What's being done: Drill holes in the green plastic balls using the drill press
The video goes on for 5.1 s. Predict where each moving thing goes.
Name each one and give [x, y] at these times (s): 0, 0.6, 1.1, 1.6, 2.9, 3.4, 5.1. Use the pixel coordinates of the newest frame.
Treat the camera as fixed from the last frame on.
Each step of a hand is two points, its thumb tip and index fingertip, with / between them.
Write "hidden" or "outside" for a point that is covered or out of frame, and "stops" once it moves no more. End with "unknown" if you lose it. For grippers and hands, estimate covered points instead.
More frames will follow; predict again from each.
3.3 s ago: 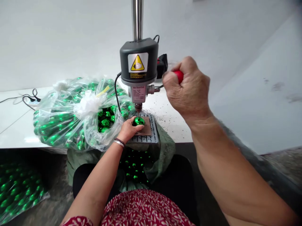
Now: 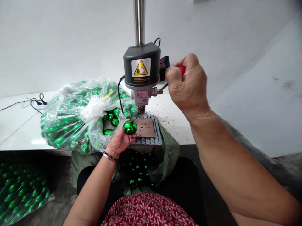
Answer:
drill press feed lever with red knob: [180, 70] [179, 70] [179, 65] [177, 57] [181, 71] [179, 91] [181, 64]
shiny green plastic ball: [130, 127] [136, 125] [139, 123] [138, 123] [142, 125] [143, 125] [128, 175]
left hand: [126, 125]/[131, 120] [140, 127]/[137, 121] [143, 127]/[138, 118] [142, 124]/[138, 118] [146, 129]/[140, 119] [146, 129]/[141, 120] [115, 135]/[118, 128]
right hand: [168, 71]/[174, 71] [169, 69]/[174, 72] [170, 63]/[177, 67] [170, 54]/[174, 61] [171, 68]/[178, 70] [172, 88]/[175, 89] [171, 63]/[169, 67]

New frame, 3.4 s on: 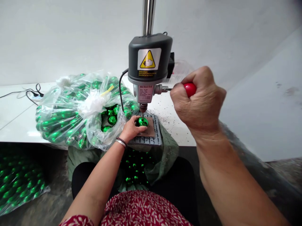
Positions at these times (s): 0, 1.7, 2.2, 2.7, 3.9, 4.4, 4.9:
drill press feed lever with red knob: [188, 89] [193, 58] [192, 58] [192, 57] [190, 56] stops
shiny green plastic ball: [143, 123] [125, 173] hidden hidden hidden hidden hidden
shiny green plastic ball: hidden hidden hidden [132, 126] [139, 120] stops
left hand: [146, 128]/[141, 118] [114, 132]/[117, 125] [106, 131]/[112, 126] [135, 133]/[132, 118] [144, 122]/[140, 116] [145, 123]/[139, 117] [146, 124]/[139, 117]
right hand: [180, 85]/[183, 87] [182, 56]/[178, 61] [181, 56]/[180, 60] [179, 52]/[184, 59] [180, 53]/[188, 56] stops

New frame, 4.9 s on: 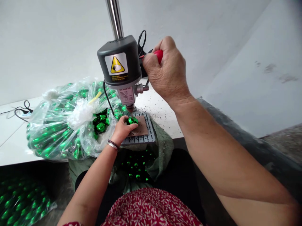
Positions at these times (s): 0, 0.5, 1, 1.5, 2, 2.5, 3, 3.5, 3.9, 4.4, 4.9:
drill press feed lever with red knob: [158, 56] [161, 77] [161, 93] [160, 104] [159, 64] [161, 63] [162, 63] [161, 62] [160, 63] [160, 62] [162, 72]
shiny green plastic ball: hidden hidden hidden hidden hidden hidden [103, 124] [122, 129] [128, 125] [133, 123] [133, 124]
left hand: [137, 124]/[130, 118] [138, 126]/[133, 120] [138, 127]/[133, 120] [138, 128]/[133, 121] [137, 129]/[130, 122] [101, 130]/[103, 124] [106, 128]/[106, 122] [126, 132]/[123, 122] [131, 127]/[128, 120] [136, 127]/[132, 118] [137, 128]/[133, 118]
right hand: [148, 55]/[154, 58] [150, 74]/[156, 78] [152, 90]/[154, 92] [151, 102]/[154, 102] [149, 66]/[153, 71] [151, 65]/[154, 66] [151, 64]/[153, 65] [149, 62]/[153, 64] [147, 63]/[153, 63] [148, 61]/[153, 62] [149, 69]/[154, 72]

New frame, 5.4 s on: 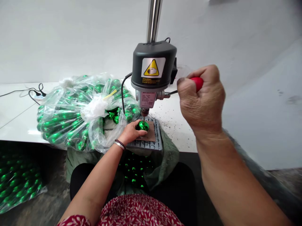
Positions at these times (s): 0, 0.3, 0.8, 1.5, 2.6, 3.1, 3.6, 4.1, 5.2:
drill press feed lever with red knob: [196, 83] [193, 99] [187, 111] [197, 72] [198, 72] [196, 70] [196, 70] [197, 70] [189, 108]
shiny green plastic ball: hidden hidden hidden hidden [115, 117] [132, 129] [137, 127] [143, 126] [143, 127]
left hand: [146, 132]/[143, 122] [146, 133]/[143, 122] [146, 133]/[144, 123] [145, 132]/[142, 125] [118, 122]/[116, 115] [136, 131]/[133, 122] [139, 129]/[138, 122] [145, 131]/[143, 120] [147, 132]/[144, 122]
right hand: [182, 81]/[189, 84] [180, 93]/[185, 96] [177, 104]/[181, 108] [183, 71]/[187, 78] [184, 69]/[188, 73] [182, 67]/[187, 72] [180, 66]/[190, 71] [182, 66]/[190, 71] [178, 102]/[182, 106]

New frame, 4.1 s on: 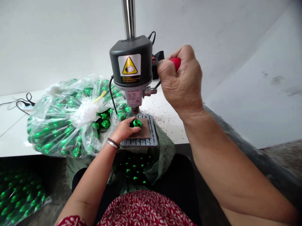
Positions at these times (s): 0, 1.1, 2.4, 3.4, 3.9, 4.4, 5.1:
drill press feed lever with red knob: [175, 64] [172, 103] [176, 68] stops
shiny green plastic ball: hidden hidden [106, 123] [127, 132] [130, 127] [134, 126] [136, 126]
left hand: [139, 129]/[136, 118] [141, 130]/[138, 120] [106, 127]/[109, 121] [131, 136]/[124, 125] [134, 130]/[130, 122] [137, 130]/[133, 120] [140, 130]/[138, 121]
right hand: [161, 62]/[168, 66] [162, 98]/[166, 101] [162, 66]/[166, 69] [160, 65]/[168, 68] stops

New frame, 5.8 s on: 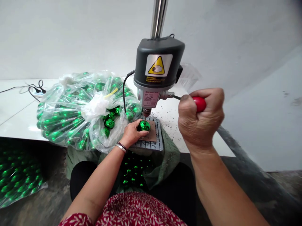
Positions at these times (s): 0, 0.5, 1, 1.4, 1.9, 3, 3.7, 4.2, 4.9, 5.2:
drill press feed lever with red knob: [198, 104] [191, 116] [205, 68] [207, 67] [205, 68] [205, 67] [206, 67] [206, 69] [199, 100] [194, 111]
shiny green plastic ball: hidden hidden hidden hidden [113, 120] [140, 126] [139, 125] [144, 126] stops
left hand: [147, 132]/[145, 122] [147, 132]/[145, 122] [145, 136]/[143, 127] [118, 134]/[121, 126] [116, 123]/[114, 115] [140, 132]/[142, 120] [142, 128]/[139, 119] [146, 132]/[144, 119] stops
right hand: [186, 96]/[190, 100] [179, 111]/[182, 112] [189, 65]/[194, 72] [192, 64]/[193, 71] [188, 66]/[193, 69] [186, 62]/[197, 68] [189, 61]/[200, 68] [187, 64]/[198, 70] [188, 95]/[189, 100] [184, 103]/[185, 107]

